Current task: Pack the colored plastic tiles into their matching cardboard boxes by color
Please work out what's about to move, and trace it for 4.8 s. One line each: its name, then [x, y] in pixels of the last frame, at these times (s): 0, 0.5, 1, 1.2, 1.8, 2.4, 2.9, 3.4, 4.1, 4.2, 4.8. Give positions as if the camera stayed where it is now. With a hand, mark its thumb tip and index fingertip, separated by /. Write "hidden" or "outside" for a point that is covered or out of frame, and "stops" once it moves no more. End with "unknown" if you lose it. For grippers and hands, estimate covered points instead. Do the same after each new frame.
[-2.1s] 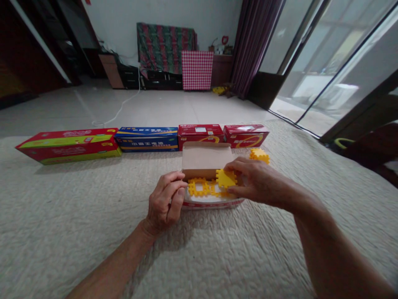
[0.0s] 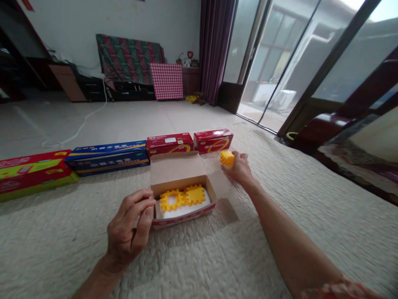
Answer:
solid yellow plastic tile: [228, 155] [226, 173] [229, 179] [233, 167] [199, 186] [195, 194] stops
solid yellow plastic tile: hidden [225, 157] [225, 157] [225, 157] [225, 157] [225, 157] [228, 155] [227, 154] [226, 177] [229, 179] [175, 194]
left hand: [147, 211]/[155, 205] [147, 210]/[155, 204] [148, 210]/[155, 204] [147, 210]/[155, 204] [147, 210]/[155, 204] [147, 211]/[155, 205] [147, 211]/[155, 204] [147, 211]/[156, 205] [147, 211]/[155, 204] [147, 210]/[156, 205] [148, 210]/[152, 197]
right hand: [223, 166]/[231, 154] [222, 181]/[224, 175] [227, 191]/[222, 184] [230, 175]/[228, 166] [201, 197]/[193, 182] [216, 167]/[211, 162] [226, 155]/[230, 148] [226, 158]/[228, 153] [227, 187]/[218, 178] [227, 187]/[220, 179] [178, 205]/[169, 193]

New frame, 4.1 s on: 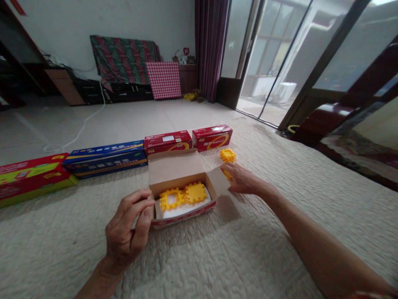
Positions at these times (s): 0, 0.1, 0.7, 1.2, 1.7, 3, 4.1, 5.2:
solid yellow plastic tile: [227, 174] [229, 175] [175, 192] [172, 200] [172, 200] [172, 200] hidden hidden
yellow tile with square recess: [228, 154] [228, 154] [228, 154] [228, 154] [228, 154] [194, 178] [172, 201] [172, 201]
left hand: [146, 211]/[154, 204] [146, 210]/[154, 204] [146, 210]/[150, 196] stops
right hand: [228, 184]/[218, 175] [228, 183]/[220, 176] [177, 204]/[168, 192] [177, 197]/[170, 187] [237, 152]/[227, 147] [197, 188]/[189, 177] [240, 157]/[228, 148] [230, 155]/[230, 152]

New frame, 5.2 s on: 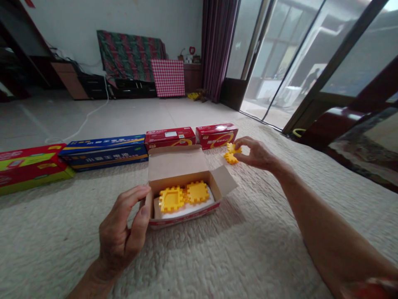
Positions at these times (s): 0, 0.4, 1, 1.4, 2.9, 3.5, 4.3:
solid yellow plastic tile: [234, 149] [201, 185] [198, 190] stops
solid yellow plastic tile: [231, 158] [231, 158] [231, 158] [231, 158] [176, 189] [171, 197] [171, 197]
yellow window-grid tile: hidden hidden hidden hidden [229, 158] [229, 158] [230, 150]
right hand: [235, 154]/[235, 151] [208, 194]/[204, 187] [218, 169]/[216, 165] [241, 157]/[236, 151] [179, 203]/[176, 192] [237, 147]/[233, 142] [231, 155]/[229, 150]

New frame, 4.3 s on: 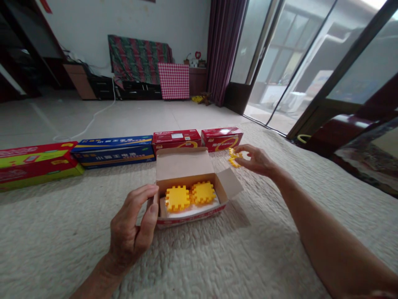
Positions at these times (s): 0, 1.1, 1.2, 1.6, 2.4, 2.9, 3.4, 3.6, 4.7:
yellow window-grid tile: [235, 154] [203, 190] [203, 190] [203, 190] [203, 190] [203, 190] [203, 190] [203, 190] hidden
yellow square frame tile: [235, 163] [235, 163] [235, 163] [236, 163] [182, 189] [176, 197] [176, 197] [176, 197] hidden
left hand: [152, 208]/[158, 190] [152, 207]/[158, 190] [153, 206]/[158, 190] [152, 208]/[157, 191] [152, 207]/[159, 191] [143, 201]/[148, 187] [122, 182]/[128, 177] [147, 193]/[151, 184] [154, 213]/[157, 188]
right hand: [236, 158]/[234, 153] [238, 156]/[229, 152] [248, 155]/[235, 149] [243, 170]/[229, 161] [194, 201]/[178, 191] [208, 168]/[199, 156] [232, 169]/[224, 168] [215, 177]/[213, 167] [212, 181]/[210, 183]

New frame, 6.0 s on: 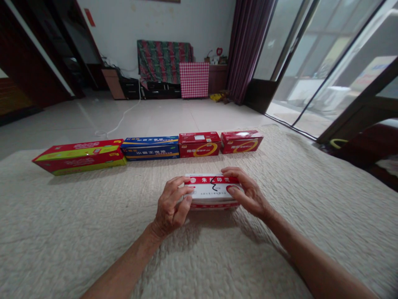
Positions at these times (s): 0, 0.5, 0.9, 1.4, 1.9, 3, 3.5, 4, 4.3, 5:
red and white cardboard box: [211, 190] [211, 191] [204, 191] [244, 167] [285, 152] [281, 153] [290, 152] [235, 178] [175, 225] [117, 296]
left hand: [187, 196]/[194, 191] [187, 197]/[194, 193] [186, 197]/[194, 192] [182, 195]/[184, 179] [184, 196]/[188, 184] [184, 195]/[185, 181] [276, 160]/[270, 147] [220, 181]/[212, 169] [144, 242]/[139, 221] outside/[81, 260]
right hand: [230, 189]/[224, 178] [231, 193]/[225, 188] [218, 204]/[212, 192] [249, 176]/[250, 166] [286, 158]/[281, 142] [284, 138]/[290, 140] [304, 159]/[310, 153] [256, 182]/[257, 172] [199, 233]/[206, 211] outside/[135, 275]

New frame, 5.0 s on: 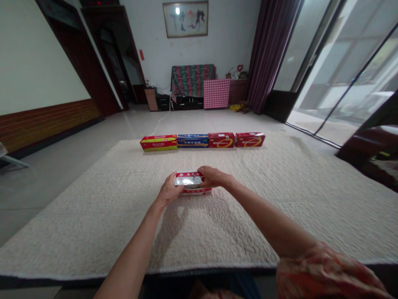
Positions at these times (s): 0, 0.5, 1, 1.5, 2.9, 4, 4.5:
red and white cardboard box: [192, 183] [193, 184] [193, 179] [192, 180] [192, 180] [193, 180] [193, 164]
yellow window-grid tile: hidden [198, 179] [198, 179] [198, 179] [198, 179] [198, 179] [200, 163]
yellow square frame tile: hidden [187, 180] [187, 180] [187, 180] [187, 180] [187, 180] [188, 166]
left hand: [181, 185]/[177, 173] [183, 186]/[174, 173] [180, 184]/[186, 174] [184, 178]/[182, 166] [174, 175]/[175, 175] [174, 177]/[177, 171] [177, 165]/[180, 156]
right hand: [202, 185]/[198, 177] [199, 170]/[198, 168] [207, 172]/[206, 165] [200, 179]/[203, 170] [209, 171]/[208, 174] [209, 174]/[204, 168] [210, 165]/[206, 155]

